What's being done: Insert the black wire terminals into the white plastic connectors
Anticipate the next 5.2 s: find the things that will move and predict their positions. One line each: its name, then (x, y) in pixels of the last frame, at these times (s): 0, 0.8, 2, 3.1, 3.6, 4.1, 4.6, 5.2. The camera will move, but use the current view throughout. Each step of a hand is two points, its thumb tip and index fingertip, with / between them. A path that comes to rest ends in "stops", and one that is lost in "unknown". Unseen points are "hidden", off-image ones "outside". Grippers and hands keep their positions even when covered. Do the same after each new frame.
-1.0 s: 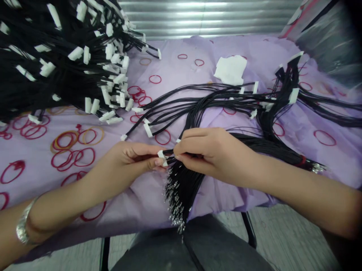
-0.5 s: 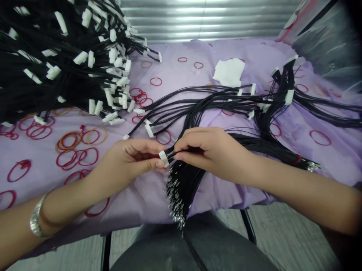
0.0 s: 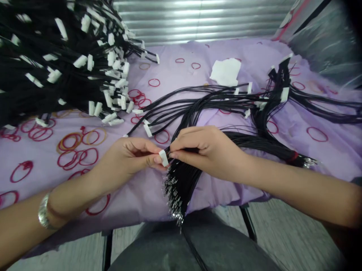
white plastic connector with black wires: (163, 158) (152, 139) (158, 151) (154, 144) (154, 143) (156, 147) (158, 147) (159, 148)
black wire with metal terminal: hidden (167, 157) (172, 147) hidden hidden hidden hidden hidden
black wire with metal terminal: hidden hidden hidden (171, 159) (173, 157) (173, 145) (173, 146) (169, 147)
left hand: (167, 169)/(166, 160) (159, 137)/(159, 130) (165, 147)/(168, 143) (160, 140)/(161, 135) (159, 139)/(162, 135) (164, 143)/(165, 140) (163, 144)/(165, 141) (165, 146)/(166, 144)
right hand: (173, 154)/(171, 160) (177, 152)/(174, 152) (180, 149)/(181, 153) (178, 161)/(175, 161) (177, 157)/(177, 158) (182, 147)/(183, 152) (181, 148)/(181, 153) (174, 149)/(176, 154)

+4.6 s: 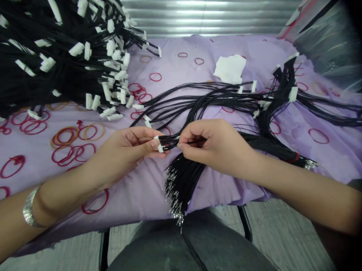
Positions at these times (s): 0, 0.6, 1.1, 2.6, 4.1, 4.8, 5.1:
left hand: (165, 141)/(166, 139) (167, 144)/(168, 142) (163, 137)/(160, 131) (164, 140)/(165, 136) (165, 145)/(170, 139) (164, 145)/(168, 140) (165, 149)/(168, 143)
right hand: (184, 146)/(183, 151) (176, 147)/(177, 152) (184, 156)/(186, 157) (175, 144)/(176, 147) (182, 146)/(183, 153) (177, 142)/(179, 145) (175, 144)/(177, 149)

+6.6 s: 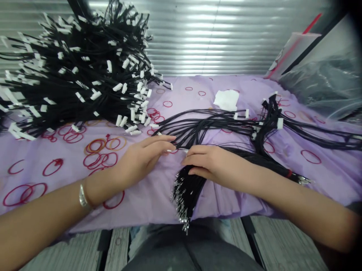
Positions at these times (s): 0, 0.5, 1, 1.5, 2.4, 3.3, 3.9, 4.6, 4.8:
white plastic connector with black wires: (169, 149) (167, 142) (167, 143) (169, 144) (169, 150) (172, 156) stops
black wire with metal terminal: hidden hidden hidden hidden (181, 156) (182, 150) (177, 150) (178, 154) (178, 155)
left hand: (159, 149)/(175, 149) (176, 148)/(174, 136) (173, 147)/(169, 132) (174, 149)/(174, 138) (174, 152)/(173, 143) (178, 158)/(180, 150) stops
right hand: (189, 170)/(182, 171) (188, 173)/(185, 175) (189, 168)/(188, 171) (188, 172)/(188, 175) (189, 159)/(187, 164) (189, 150)/(188, 155) (183, 153)/(184, 156) (184, 157)/(186, 162) (185, 157)/(186, 162)

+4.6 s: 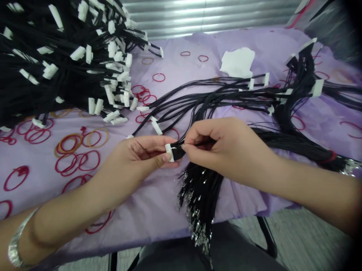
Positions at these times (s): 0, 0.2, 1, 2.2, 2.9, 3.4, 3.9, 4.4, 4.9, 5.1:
left hand: (179, 153)/(179, 141) (178, 153)/(179, 140) (179, 154)/(180, 143) (177, 156)/(180, 144) (179, 157)/(184, 147) (179, 158)/(185, 148) (177, 155)/(179, 145) stops
right hand: (188, 150)/(191, 156) (190, 150)/(191, 157) (184, 151)/(190, 161) (179, 146)/(181, 151) (185, 150)/(184, 157) (189, 151)/(187, 154) (191, 140)/(191, 142) (190, 149)/(191, 155) stops

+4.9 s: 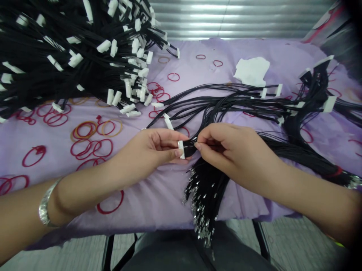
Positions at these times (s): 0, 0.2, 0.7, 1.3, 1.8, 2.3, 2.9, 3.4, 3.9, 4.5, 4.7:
white plastic connector with black wires: (181, 150) (181, 149) (178, 143) (178, 143) (179, 146) (180, 146) (181, 149) (183, 151) (183, 149) (177, 142) (176, 143)
black wire with metal terminal: hidden hidden hidden (195, 155) (194, 145) (195, 146) (189, 148) (191, 151) (186, 152) hidden hidden
left hand: (189, 151)/(190, 140) (191, 151)/(191, 140) (188, 145)/(189, 134) (188, 145)/(188, 133) (189, 148)/(189, 135) (189, 148)/(189, 135) (191, 151)/(193, 137) (192, 152)/(196, 140) (195, 152)/(199, 143) (187, 144)/(186, 134) (185, 144)/(184, 133)
right hand: (201, 146)/(201, 150) (200, 146)/(201, 151) (205, 148)/(201, 150) (204, 154)/(200, 155) (206, 147)/(207, 152) (207, 149)/(207, 155) (196, 148)/(198, 155) (197, 148)/(200, 155) (191, 151)/(190, 158) (201, 152)/(200, 154) (203, 151)/(194, 156)

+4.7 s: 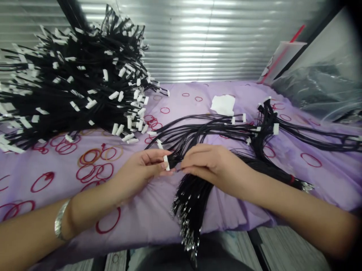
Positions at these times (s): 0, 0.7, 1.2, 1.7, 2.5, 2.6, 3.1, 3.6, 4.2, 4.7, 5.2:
black wire with metal terminal: (180, 169) (179, 164) (179, 164) (178, 164) (175, 165) (174, 165) hidden hidden hidden hidden hidden
right hand: (186, 168)/(180, 173) (186, 165)/(187, 168) (187, 166)/(188, 170) (186, 165)/(187, 169) (182, 164)/(184, 169) (179, 164)/(181, 168) (192, 175)/(187, 172) (189, 165)/(187, 171) (183, 164)/(184, 171) (190, 178)/(192, 181) (189, 167)/(184, 173)

